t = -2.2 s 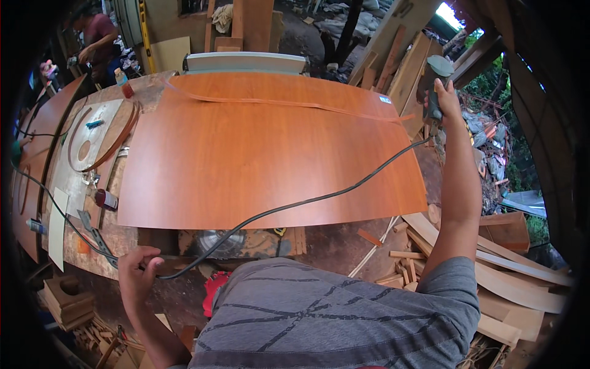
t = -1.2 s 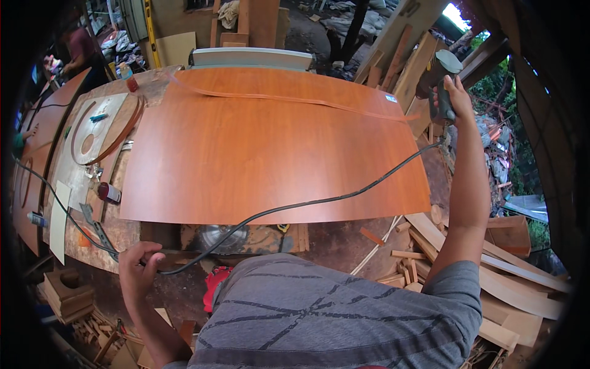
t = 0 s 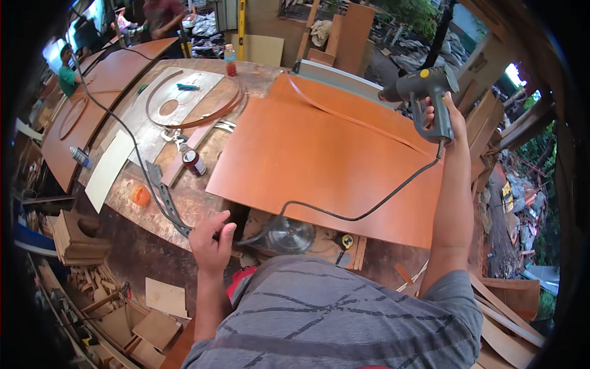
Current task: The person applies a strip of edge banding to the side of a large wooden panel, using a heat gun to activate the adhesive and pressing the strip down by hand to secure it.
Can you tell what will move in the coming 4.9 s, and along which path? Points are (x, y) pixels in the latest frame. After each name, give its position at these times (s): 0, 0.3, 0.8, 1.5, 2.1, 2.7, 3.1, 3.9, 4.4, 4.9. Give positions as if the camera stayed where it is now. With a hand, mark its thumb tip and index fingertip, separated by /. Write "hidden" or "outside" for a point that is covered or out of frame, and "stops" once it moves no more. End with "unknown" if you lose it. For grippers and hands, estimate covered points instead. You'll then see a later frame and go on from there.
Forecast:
dark grey corded heat gun: (426, 90) (405, 61) (449, 91) (403, 110) (97, 111) (113, 124) (128, 129) (125, 138) stops
left hand: (231, 221)/(223, 212) (212, 230)/(206, 221) (200, 220)/(194, 209) (164, 245)/(158, 235) (64, 216)/(72, 208) (79, 166)/(79, 166) (104, 182)/(105, 182) (116, 196)/(115, 189) (115, 197)/(115, 189) (102, 188)/(100, 178)
right hand: (447, 89)/(429, 96) (432, 64)/(409, 63) (477, 114)/(456, 104) (431, 155)/(425, 108) (88, 128)/(108, 77) (114, 131)/(115, 104) (132, 140)/(128, 117) (130, 151)/(123, 133) (120, 143)/(122, 135) (139, 170)/(144, 177)

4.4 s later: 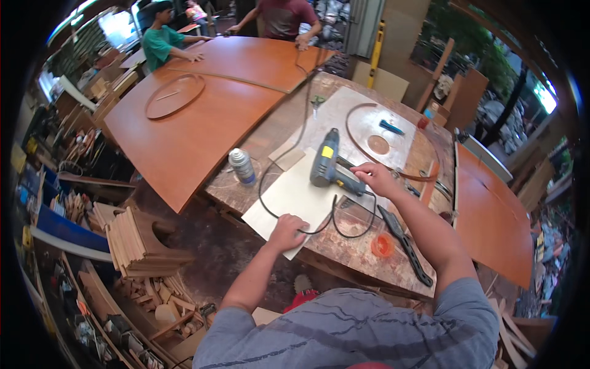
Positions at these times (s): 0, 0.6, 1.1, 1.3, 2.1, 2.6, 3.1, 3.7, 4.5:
long orange-brown edge banding strip: (495, 198) (495, 198) (495, 198) (495, 198) (495, 198) (501, 196) (535, 199) (543, 234) (465, 254)
left hand: (304, 234)/(306, 224) (318, 229)/(321, 217) (466, 260)/(473, 247) (482, 229)/(483, 217) (466, 155)/(459, 144) (471, 151)/(469, 145) (540, 141)/(540, 134) (534, 243)/(529, 221) (440, 272)/(435, 257)
right hand: (354, 176)/(352, 165) (443, 230)/(444, 237) (464, 290)/(464, 286) (471, 291)/(470, 285) (494, 257)/(491, 251) (495, 254)/(495, 243) (503, 236)/(512, 230) (493, 217)/(508, 193) (493, 246)/(498, 225)

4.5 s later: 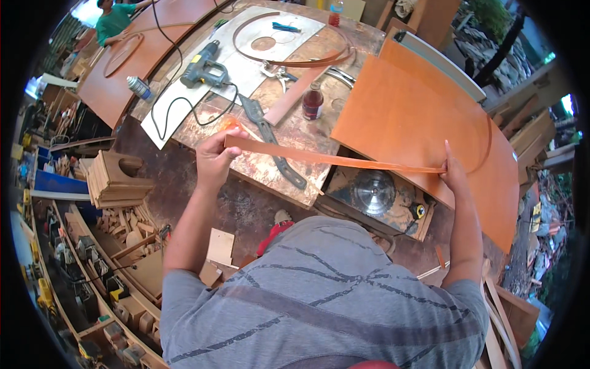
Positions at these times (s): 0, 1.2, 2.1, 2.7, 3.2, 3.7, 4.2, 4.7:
long orange-brown edge banding strip: (387, 167) (401, 156) (402, 160) (419, 169) (418, 170) (414, 169) (394, 163) (400, 165)
left hand: (239, 145)/(236, 127) (290, 128)/(285, 115) (292, 131)/(288, 118) (290, 137)/(286, 123) (292, 139)/(287, 126) (290, 138)/(286, 125) (283, 140)/(283, 127) (287, 142)/(280, 122)
right hand: (444, 169)/(447, 139) (458, 170)/(462, 143) (448, 157)/(448, 157) (384, 188)/(385, 194) (374, 206)/(378, 201) (375, 200)/(374, 194) (381, 172)/(373, 164) (340, 144)/(335, 138)

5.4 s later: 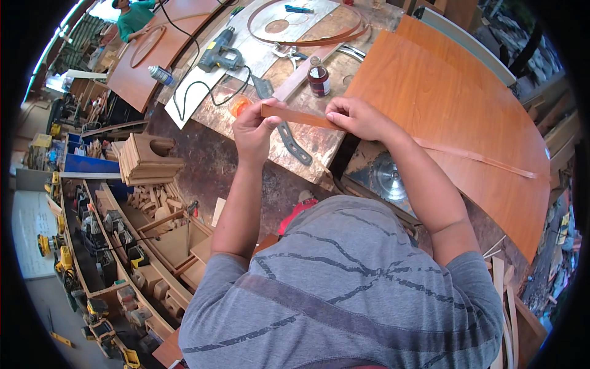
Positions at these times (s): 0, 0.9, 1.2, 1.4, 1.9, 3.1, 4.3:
long orange-brown edge banding strip: (406, 140) (410, 149) (410, 150) (411, 152) (413, 154) stops
right hand: (328, 115)/(331, 117) (355, 138)/(347, 121) (354, 136)/(347, 120) (356, 133)/(347, 117) (359, 138)/(344, 111) (359, 136)/(348, 98) (359, 131)/(353, 104)

